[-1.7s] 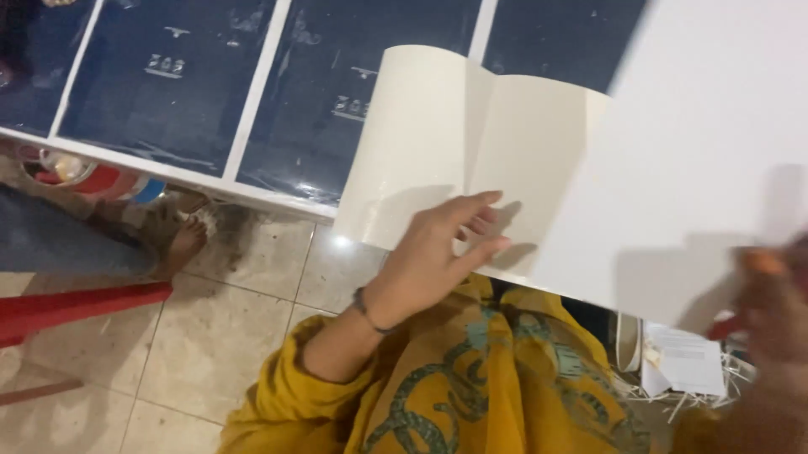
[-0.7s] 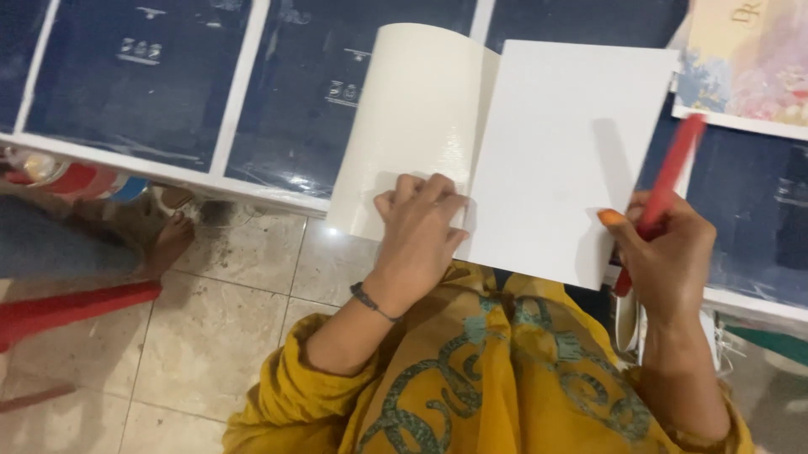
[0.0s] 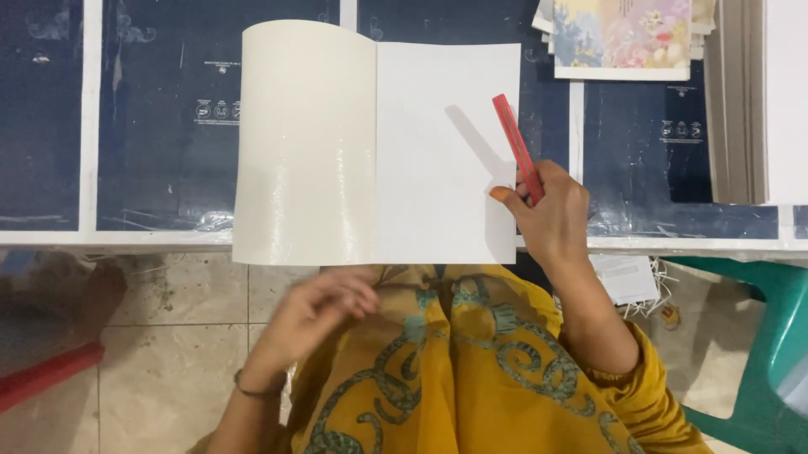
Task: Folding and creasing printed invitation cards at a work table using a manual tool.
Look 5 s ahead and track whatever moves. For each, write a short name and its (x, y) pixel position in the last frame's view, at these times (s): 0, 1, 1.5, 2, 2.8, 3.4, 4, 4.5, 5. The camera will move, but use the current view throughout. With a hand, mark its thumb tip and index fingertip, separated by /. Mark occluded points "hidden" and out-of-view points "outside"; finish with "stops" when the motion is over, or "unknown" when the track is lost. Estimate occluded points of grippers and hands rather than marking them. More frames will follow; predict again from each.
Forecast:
red creasing stick: (524, 164) (491, 204) (552, 127) (384, 34) (477, 197) (540, 210) (785, 117) (599, 116) (592, 174)
floral invitation card: (369, 151) (423, 143) (423, 143) (421, 151) (432, 147) (431, 152) (605, 20) outside outside
left hand: (351, 304)/(371, 286) (456, 225)/(442, 166) (472, 286)/(474, 213) (464, 306)/(486, 258) (373, 210)/(337, 165) (388, 211)/(359, 185) (384, 144)/(389, 118) outside outside
right hand: (498, 196)/(520, 187) (470, 238)/(478, 181) (560, 165)/(548, 126) (365, 17)/(376, 41) (500, 213)/(488, 193) (500, 226)/(520, 224) (738, 83)/(720, 132) (578, 129)/(589, 103) (569, 188)/(586, 161)

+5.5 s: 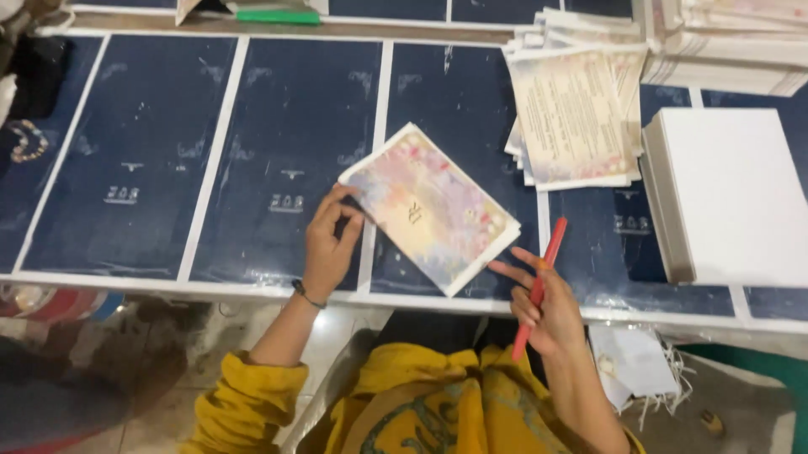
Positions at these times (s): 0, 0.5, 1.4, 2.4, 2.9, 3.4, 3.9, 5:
red creasing stick: (539, 289) (547, 295) (545, 240) outside outside (687, 230) (525, 249) (509, 244)
floral invitation card: (431, 208) (421, 209) (441, 218) (394, 228) (397, 228) (405, 222) (389, 223) (395, 226)
white insert board: (735, 195) (735, 195) (735, 195) (735, 195) (741, 200) (603, 208) (459, 216) (455, 227)
left hand: (363, 215)/(365, 223) (504, 228)/(513, 220) (505, 260)/(515, 254) (268, 272)/(281, 259) (319, 262)/(329, 249) (402, 267)/(401, 242) (395, 280)/(394, 260) (396, 316)/(415, 301)
right hand: (535, 265)/(512, 252) (528, 286)/(526, 266) (520, 257)/(524, 248) (735, 206)/outside (762, 213)/outside unknown

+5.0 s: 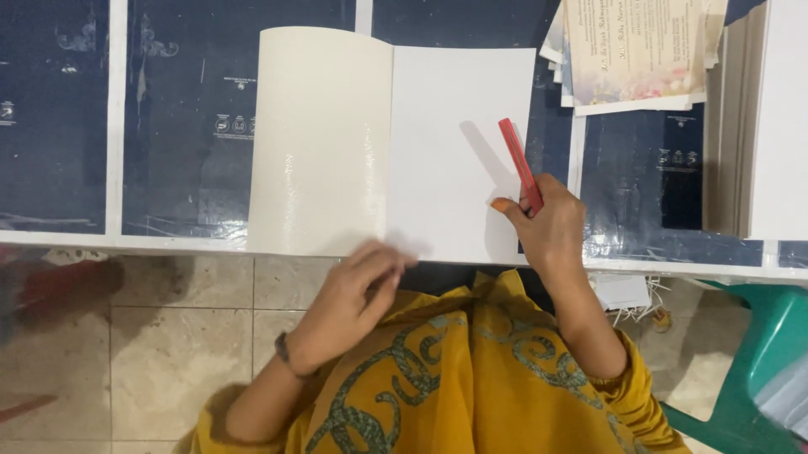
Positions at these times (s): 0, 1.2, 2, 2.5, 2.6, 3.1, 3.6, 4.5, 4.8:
red creasing stick: (528, 180) (512, 212) (433, 43) (501, 95) (518, 109) (760, 42) (566, 132) (459, 223) (396, 247)
floral invitation card: (384, 149) (439, 150) (439, 156) (437, 153) (447, 155) (605, 32) outside stops
floral invitation card: outside outside outside outside outside outside outside (399, 97) (409, 130)
left hand: (394, 278)/(417, 258) (459, 228)/(442, 162) (456, 297)/(476, 264) (400, 199)/(369, 165) (404, 196)/(370, 158) (386, 84)/(394, 76) outside (384, 222)/(390, 192) (383, 251)/(391, 241)
right hand: (496, 204)/(523, 203) (474, 243)/(510, 168) (442, 59)/(425, 47) (511, 112)/(499, 79) (515, 122)/(519, 110) (690, 64)/(717, 34) (547, 148)/(562, 126) (455, 229)/(444, 206) (394, 252)/(385, 237)

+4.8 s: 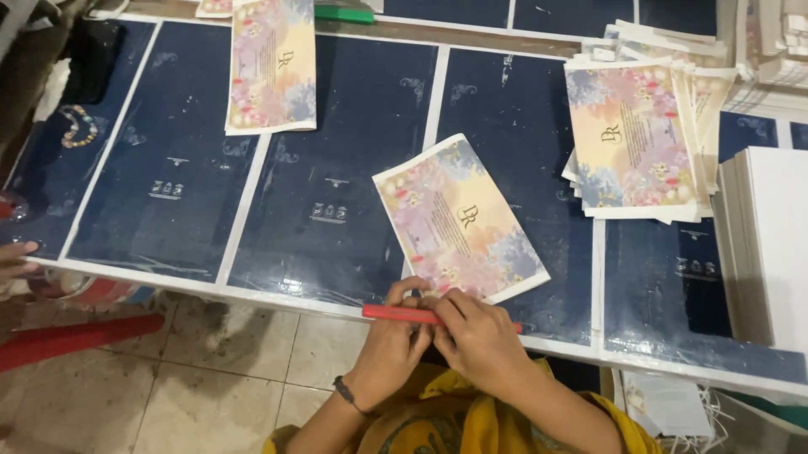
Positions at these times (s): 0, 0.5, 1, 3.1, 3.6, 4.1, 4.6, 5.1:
red creasing stick: (439, 318) (438, 311) (553, 321) hidden (601, 291) (594, 291) (568, 274) (567, 277)
floral invitation card: (461, 224) (446, 236) (440, 248) (424, 252) (418, 240) (422, 238) (444, 237) (444, 241)
white insert board: (783, 248) (783, 248) (783, 248) hidden (511, 248) (510, 248) (503, 248) (503, 249)
left hand: (429, 318)/(436, 311) (431, 317)/(410, 295) (325, 300)/(343, 280) (446, 306)/(451, 285) (438, 308)/(441, 289) (436, 305)/(443, 289) (435, 306)/(444, 288) (439, 357)/(444, 347)
right hand: (437, 322)/(431, 308) (449, 313)/(439, 310) (553, 335)/(549, 332) unknown

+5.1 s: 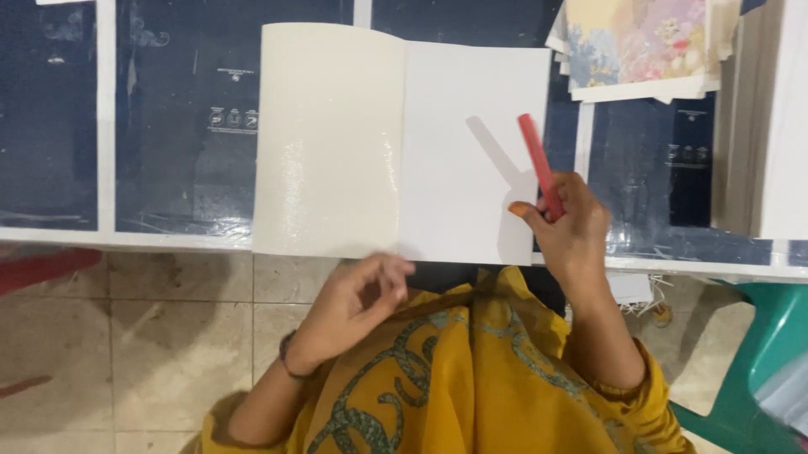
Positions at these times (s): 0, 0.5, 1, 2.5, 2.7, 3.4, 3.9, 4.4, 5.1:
red creasing stick: (547, 180) (512, 178) (516, 213) (523, 91) (533, 176) (552, 128) (556, 140) (544, 218) (539, 232)
floral invitation card: (396, 149) (345, 153) (439, 151) (436, 162) (447, 173) outside stops
floral invitation card: hidden hidden hidden outside outside outside outside (422, 146) (415, 133)
white insert board: (472, 153) (443, 158) hidden hidden hidden hidden hidden hidden hidden
left hand: (401, 289)/(407, 278) (378, 214)/(375, 203) (457, 219)/(445, 160) (401, 261)/(382, 214) (412, 280)/(389, 220) outside outside (422, 193)/(424, 178) (443, 254)/(434, 238)
right hand: (512, 209)/(545, 196) (492, 204)/(516, 204) (481, 246)/(515, 177) (520, 96)/(534, 123) (496, 183)/(508, 175) (550, 135)/(551, 111) (525, 140)/(509, 121) (551, 194)/(502, 184) (508, 237)/(499, 217)

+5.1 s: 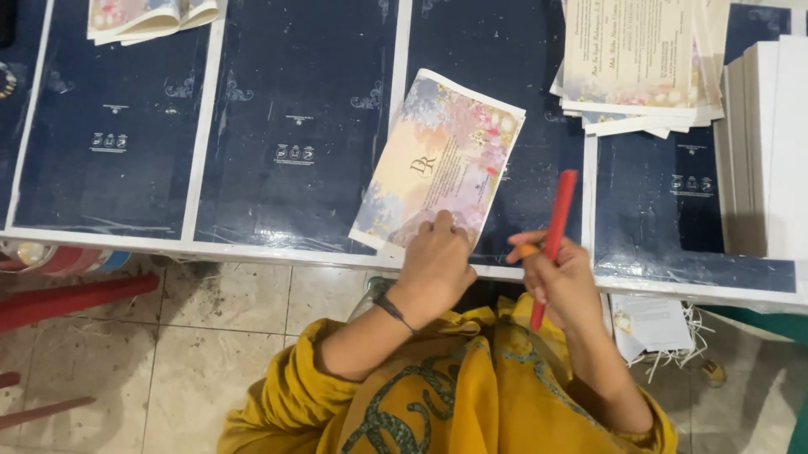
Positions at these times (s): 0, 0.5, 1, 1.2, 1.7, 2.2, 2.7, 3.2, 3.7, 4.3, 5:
red creasing stick: (552, 250) (547, 215) (595, 211) outside (758, 191) (629, 224) (572, 198) (561, 193) (540, 195) (562, 189) (527, 234)
floral invitation card: (439, 166) (467, 170) (409, 195) (406, 196) (410, 199) (395, 181) (406, 180) (414, 181) (411, 186) (459, 183) (464, 184)
white insert board: (790, 145) (790, 145) (790, 145) outside outside (515, 180) (448, 177) (459, 173) (470, 174) hidden hidden
left hand: (464, 271)/(456, 257) (391, 218)/(387, 206) (278, 264)/(272, 265) (269, 245)/(257, 247) (306, 236)/(293, 234) (436, 257)/(429, 221) (416, 246)/(415, 223) (416, 245)/(415, 219) (406, 293)/(421, 282) (451, 225)/(459, 195) (489, 248)/(478, 193)
right hand: (523, 254)/(514, 237) (520, 247)/(537, 217) (583, 234)/(601, 218) (793, 165)/outside outside (574, 219)/(593, 212) (523, 205)/(540, 203) (521, 212)/(553, 218) (515, 219)/(540, 220) (534, 206)/(542, 204) (506, 270)/(517, 218)

